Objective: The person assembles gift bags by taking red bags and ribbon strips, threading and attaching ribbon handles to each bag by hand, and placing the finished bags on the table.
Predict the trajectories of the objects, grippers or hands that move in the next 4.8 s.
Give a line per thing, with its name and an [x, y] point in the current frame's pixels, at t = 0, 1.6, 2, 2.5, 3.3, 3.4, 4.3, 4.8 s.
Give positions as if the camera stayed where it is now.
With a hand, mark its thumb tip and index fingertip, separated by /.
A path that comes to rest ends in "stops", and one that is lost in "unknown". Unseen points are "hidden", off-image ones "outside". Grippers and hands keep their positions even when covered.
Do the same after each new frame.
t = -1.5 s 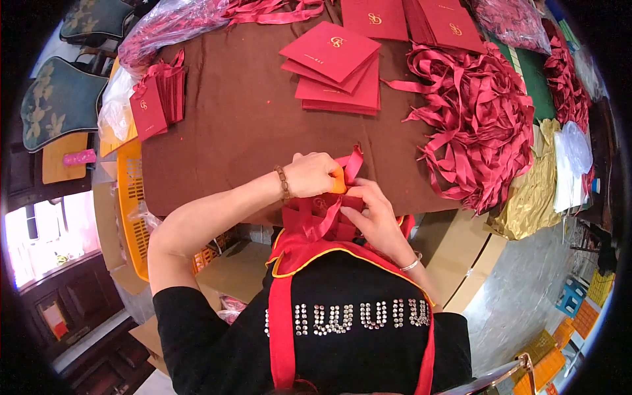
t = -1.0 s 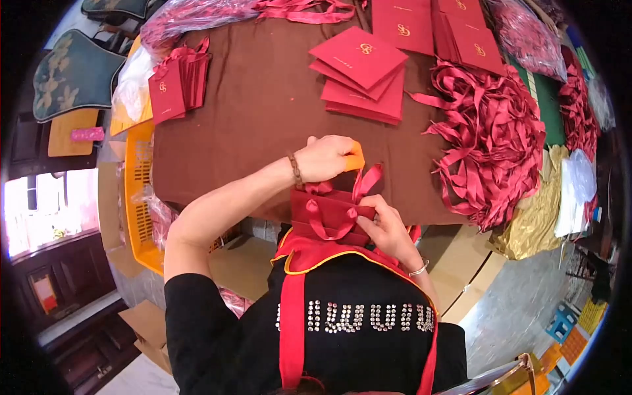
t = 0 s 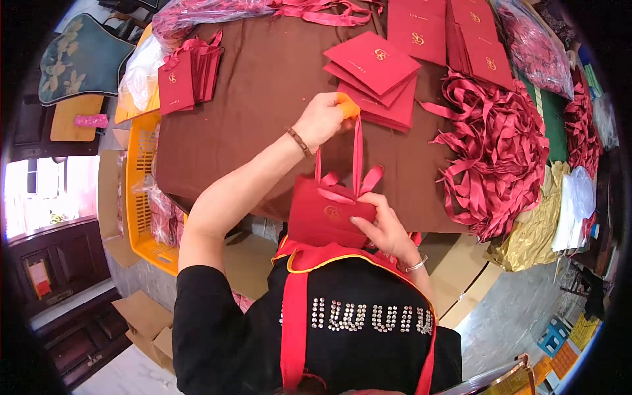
red gift bag with ribbon handles: [330, 213] [181, 82] stops
red gift bag with gold logo: [372, 61] [372, 61] [372, 61] [390, 59] [364, 57] [369, 56] [394, 172] [394, 172]
stack of flat red gift bags: [375, 98] [375, 98] [375, 98] [374, 90] [375, 75] stops
red satin ribbon strip: hidden hidden hidden hidden hidden hidden [452, 119] [334, 147]
left hand: [355, 105]/[358, 112] [211, 84]/[198, 72] [301, 63]/[296, 53] [357, 54]/[341, 47] [325, 69]/[312, 58] [329, 70]/[315, 57] [441, 127]/[440, 116] [329, 143]/[342, 127]
right hand: [355, 221]/[361, 198] [370, 184]/[369, 173] [378, 168]/[378, 157] [400, 146]/[405, 130] [373, 135]/[390, 110] [378, 137]/[396, 113] [416, 192]/[434, 175] [344, 181]/[341, 173]

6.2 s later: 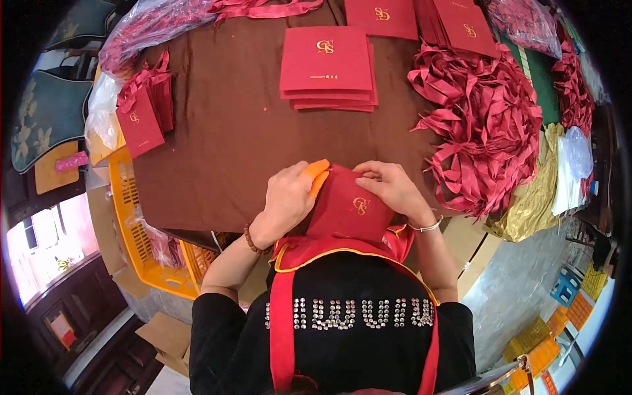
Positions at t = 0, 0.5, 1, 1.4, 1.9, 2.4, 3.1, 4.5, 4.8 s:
red gift bag with gold logo: [351, 207] [352, 212] [352, 216] [355, 216] [355, 215] [344, 223] [342, 225] [357, 186] [360, 182]
red satin ribbon strip: hidden hidden hidden hidden hidden [291, 218] [297, 206] [315, 192] [313, 177]
left hand: [319, 177]/[321, 166] [330, 189]/[334, 179] [337, 190]/[334, 174] [340, 189]/[342, 176] [336, 193]/[337, 182] [339, 177]/[339, 174] [338, 199]/[344, 198] [297, 205]/[295, 172] [278, 216]/[290, 154]
right hand: [360, 181]/[357, 173] [359, 186]/[353, 177] [359, 185]/[351, 181] [357, 190]/[348, 180] [359, 192]/[352, 180] [354, 203]/[356, 189] [352, 211]/[352, 199] [336, 188]/[326, 158] [322, 191]/[312, 164]

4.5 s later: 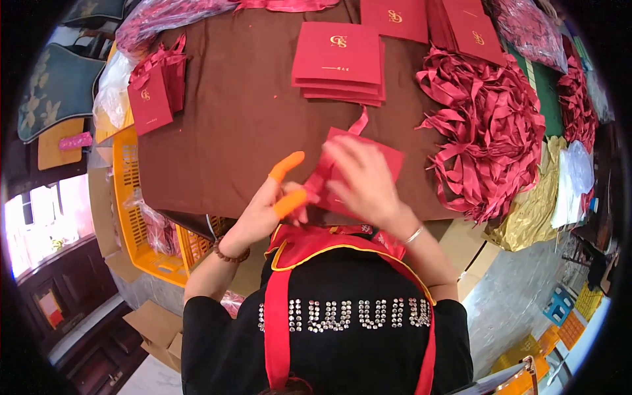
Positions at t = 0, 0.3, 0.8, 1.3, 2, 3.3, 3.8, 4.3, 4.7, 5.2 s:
red gift bag with gold logo: [360, 176] [364, 172] [360, 173] [351, 178] [333, 207] [338, 203] [339, 205] [336, 211] [325, 213] [323, 211]
red satin ribbon strip: [318, 180] [317, 162] [337, 155] [327, 163] [329, 147] [334, 158] [330, 162] [338, 149] [311, 215] [320, 211]
left hand: [298, 192]/[299, 159] [279, 195]/[297, 136] [318, 153]/[318, 140] [303, 134]/[313, 116] [331, 176]/[332, 170] [345, 192]/[341, 188] [348, 201]/[349, 195] [347, 190]/[346, 177] [349, 190]/[346, 187] [353, 173]/[349, 171]
right hand: [339, 178]/[332, 146] [325, 180]/[318, 149] [313, 190]/[310, 175] [371, 166]/[380, 146] [356, 195]/[360, 179] [365, 196]/[368, 190] [367, 199]/[368, 193] [364, 203]/[365, 194] [356, 206]/[359, 197] [357, 202]/[357, 196]

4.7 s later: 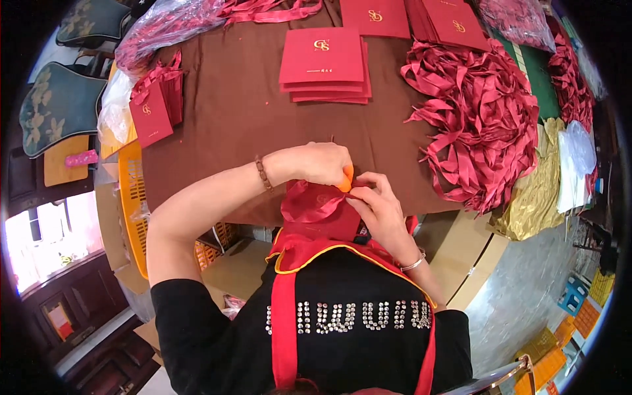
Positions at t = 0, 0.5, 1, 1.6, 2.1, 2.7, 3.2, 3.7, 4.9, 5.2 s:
red gift bag with gold logo: [323, 212] [322, 211] [321, 207] [317, 210] [316, 204] [274, 191] [339, 171] [339, 171] [341, 176] [345, 188]
red satin ribbon strip: [308, 214] [317, 210] [321, 216] [315, 222] [324, 140] [304, 114] [319, 117] [319, 117] [316, 117] [330, 127]
red satin ribbon strip: hidden hidden hidden hidden hidden hidden [461, 117] [317, 200] [292, 151] [302, 156]
left hand: [343, 186]/[341, 185] [346, 170]/[344, 169] [339, 146]/[333, 147] [330, 157]/[341, 154] [342, 102]/[345, 119] [292, 152]/[313, 132] [292, 161]/[286, 135] [302, 213]/[316, 171] [247, 149]/[246, 137] [231, 147]/[237, 129]
right hand: [351, 202]/[353, 193] [352, 198]/[352, 192] [347, 204]/[351, 190] [342, 208]/[345, 194] [336, 208]/[345, 186] [320, 176]/[338, 144] [457, 129]/[465, 120] [346, 207]/[344, 200] [330, 150]/[328, 135] [337, 159]/[340, 152]

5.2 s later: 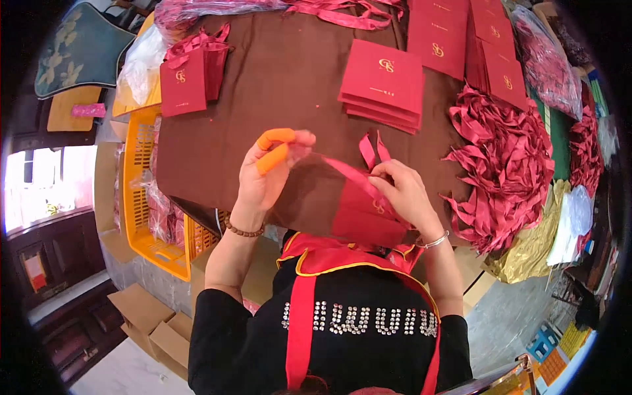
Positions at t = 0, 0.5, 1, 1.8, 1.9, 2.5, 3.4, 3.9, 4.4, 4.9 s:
red gift bag with gold logo: [371, 207] [368, 214] [363, 222] [364, 222] [364, 222] [365, 221] [367, 226] [362, 225] stops
red satin ribbon strip: [372, 147] [372, 152] [366, 158] [366, 158] [366, 158] [369, 158] [368, 162] [366, 172] [380, 186] [380, 188]
red satin ribbon strip: [346, 171] [338, 212] [346, 221] [353, 224] [353, 224] [351, 222] [307, 210] [331, 231] [320, 219] [338, 215]
left hand: [280, 145]/[290, 128] [320, 181]/[331, 172] [349, 194]/[352, 186] [347, 198]/[351, 190] [347, 199]/[351, 191] [351, 191]/[353, 183] [357, 205]/[362, 199] [354, 193]/[358, 186] [356, 208]/[359, 204] [374, 170]/[370, 168]
right hand: [374, 180]/[377, 173] [378, 184]/[375, 177] [373, 189]/[370, 184] [372, 193]/[369, 184] [372, 193]/[369, 185] [376, 192]/[371, 186] [375, 196]/[372, 187] [369, 210]/[369, 199] [369, 218]/[369, 213] [366, 219]/[367, 210]

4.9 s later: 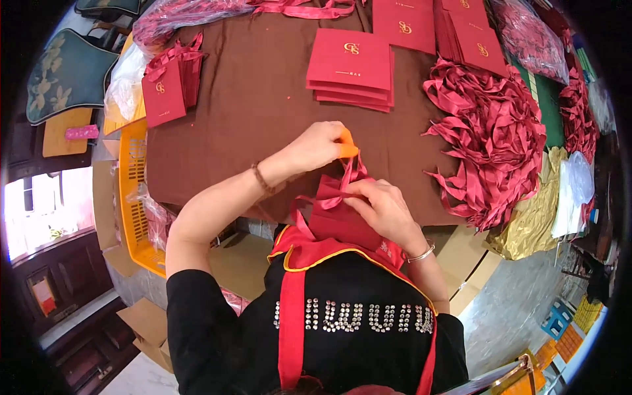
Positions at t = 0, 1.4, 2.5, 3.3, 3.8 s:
red gift bag with gold logo: [346, 214] [347, 200] [348, 205] stops
red satin ribbon strip: [359, 170] [367, 143] [361, 161] stops
red satin ribbon strip: [321, 202] [305, 194] [307, 161] [315, 173] [314, 173]
left hand: [352, 153]/[349, 152] [288, 193]/[291, 166] [274, 123]/[280, 102] [355, 199]/[361, 187] [356, 200]/[355, 194]
right hand: [348, 202]/[348, 193] [366, 182]/[371, 161] [379, 199]/[379, 184] [376, 204]/[375, 191] [374, 202]/[376, 191]

